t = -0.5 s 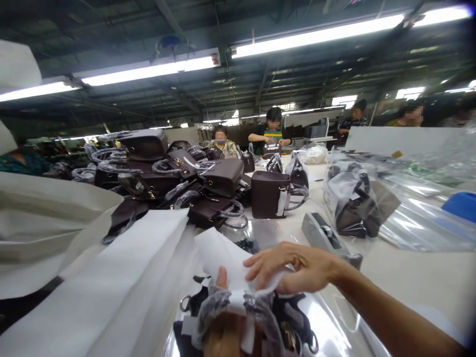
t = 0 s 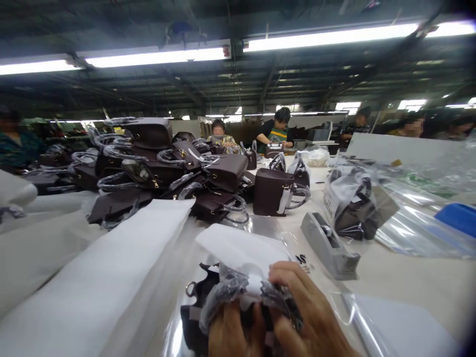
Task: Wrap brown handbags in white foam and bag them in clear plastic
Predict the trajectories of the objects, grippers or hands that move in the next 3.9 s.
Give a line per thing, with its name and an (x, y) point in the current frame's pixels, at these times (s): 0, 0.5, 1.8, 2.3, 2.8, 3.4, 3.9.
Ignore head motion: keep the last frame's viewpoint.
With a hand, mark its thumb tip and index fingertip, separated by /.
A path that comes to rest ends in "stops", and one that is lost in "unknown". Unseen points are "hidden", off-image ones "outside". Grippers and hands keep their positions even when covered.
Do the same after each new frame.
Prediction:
brown handbag with wrapped handles: (249, 322) (256, 347) (237, 353) outside outside (241, 350) (242, 344)
white foam sheet: (238, 250) hidden outside outside outside outside (258, 350)
right hand: (283, 313)/(271, 288) (275, 298)/(268, 300) (282, 290)/(270, 266) (281, 283)/(270, 261) outside outside outside/(233, 337)

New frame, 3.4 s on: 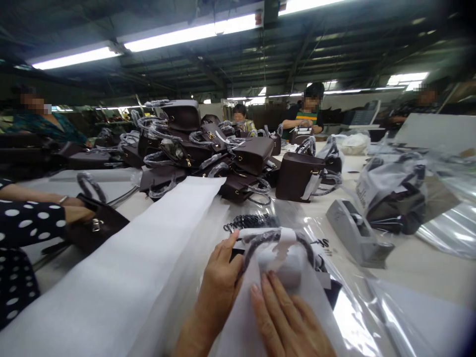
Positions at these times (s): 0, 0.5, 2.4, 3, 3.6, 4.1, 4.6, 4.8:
brown handbag with wrapped handles: (271, 288) (274, 282) (293, 247) (298, 294) (293, 296) (295, 289) (303, 277) (302, 279)
white foam sheet: (271, 302) (288, 288) hidden (309, 230) (301, 252) (306, 248) (312, 242) (310, 240)
left hand: (243, 265)/(246, 263) (250, 259)/(253, 248) (272, 277)/(281, 277) (269, 289)/(272, 268) (276, 295)/(285, 293) (273, 259)/(282, 241) unknown
right hand: (264, 324)/(250, 293) (282, 305)/(269, 274) unknown

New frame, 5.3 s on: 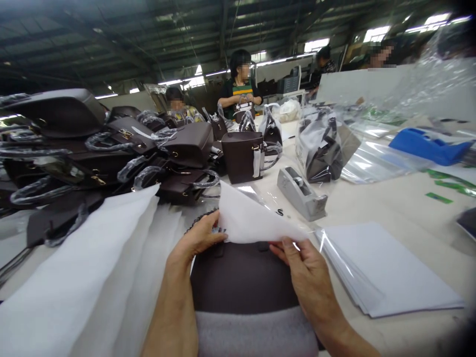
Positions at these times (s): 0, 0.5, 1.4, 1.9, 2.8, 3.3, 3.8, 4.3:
brown handbag with wrapped handles: (247, 290) (248, 289) (257, 303) (244, 303) (250, 296) (251, 301) (246, 303) (243, 298)
white foam sheet: (251, 220) (254, 228) (259, 252) (249, 245) (245, 282) (247, 282) (246, 290) (243, 289)
left hand: (225, 236)/(223, 227) (231, 226)/(226, 225) (253, 252)/(260, 247) (245, 248)/(252, 243) (268, 316)/(269, 293) (260, 308)/(277, 283) (270, 338)/(289, 311) (293, 348)/(298, 319)
right hand: (286, 239)/(279, 236) (296, 236)/(289, 230) (282, 250)/(276, 237) (272, 332)/(275, 336) (289, 291)/(282, 282) (301, 308)/(304, 313) (302, 304)/(302, 310) (296, 299)/(296, 298)

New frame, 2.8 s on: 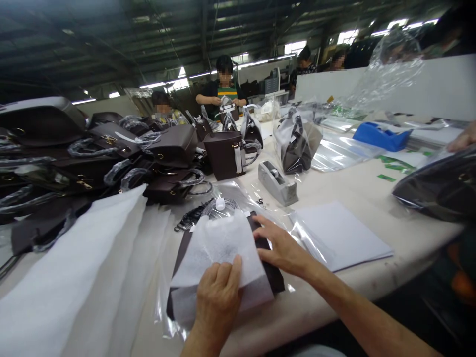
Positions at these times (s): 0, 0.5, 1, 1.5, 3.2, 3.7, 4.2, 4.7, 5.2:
brown handbag with wrapped handles: (225, 263) (224, 264) (222, 268) (220, 267) hidden (211, 268) (210, 270) (212, 269) (214, 269)
white foam sheet: (221, 253) (221, 251) (222, 259) (220, 260) hidden (210, 262) (210, 264) (212, 263) (214, 263)
piece of clear tape: hidden hidden hidden hidden (297, 190) (299, 189) (255, 292) (262, 293) (265, 290)
left hand: (239, 274)/(240, 258) (230, 268)/(244, 248) (240, 289)/(255, 269) (257, 294)/(261, 274) unknown
right hand: (255, 255)/(250, 250) (263, 264)/(265, 268) (267, 265)/(266, 268) (264, 263)/(264, 262) (299, 190)/(302, 194) (297, 189)/(301, 194) (255, 276)/(265, 287) (262, 296)/(272, 296) (261, 294)/(273, 298)

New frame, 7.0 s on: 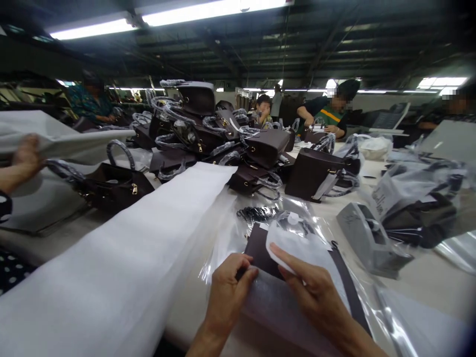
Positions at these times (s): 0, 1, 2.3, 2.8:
brown handbag with wrapped handles: (301, 280) (295, 280) (304, 287) (304, 290)
white foam sheet: (303, 266) (297, 271) (305, 276) (305, 280)
left hand: (254, 269)/(253, 276) (251, 262)/(248, 257) (246, 283)/(248, 274) (253, 285)/(256, 272)
right hand: (283, 274)/(268, 252) (270, 299)/(251, 285) (272, 299)/(254, 277) (275, 306)/(255, 285)

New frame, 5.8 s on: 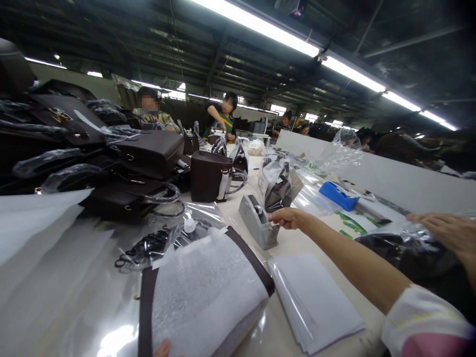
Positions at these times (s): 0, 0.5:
piece of clear tape: (266, 217) (283, 234)
right hand: (270, 215)/(270, 218) (284, 234)/(285, 240)

